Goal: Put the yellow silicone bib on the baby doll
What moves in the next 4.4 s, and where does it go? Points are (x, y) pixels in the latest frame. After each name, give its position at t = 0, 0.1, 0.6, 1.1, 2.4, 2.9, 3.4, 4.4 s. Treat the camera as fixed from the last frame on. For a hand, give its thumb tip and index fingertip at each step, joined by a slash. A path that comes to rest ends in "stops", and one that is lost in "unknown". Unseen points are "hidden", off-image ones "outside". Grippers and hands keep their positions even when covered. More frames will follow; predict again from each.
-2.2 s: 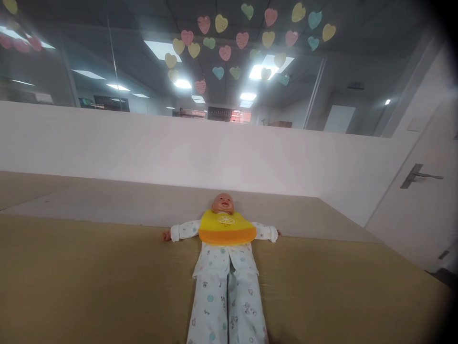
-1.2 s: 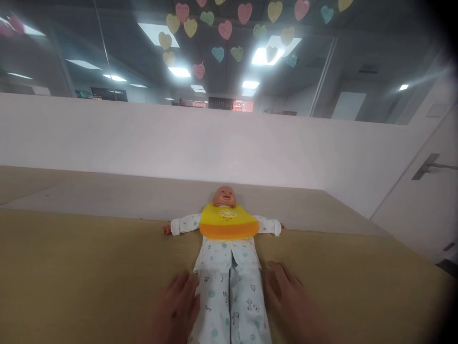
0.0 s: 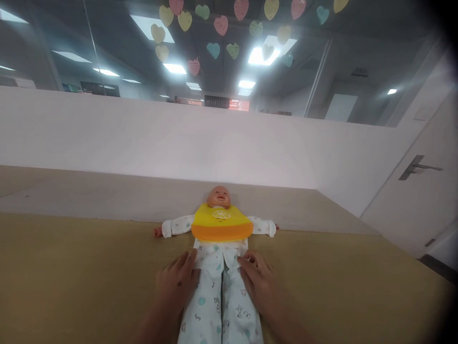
left hand: (188, 267)/(194, 255) (190, 265)/(197, 255) (196, 269)/(205, 266) (191, 269)/(200, 258) (186, 262)/(187, 266) stops

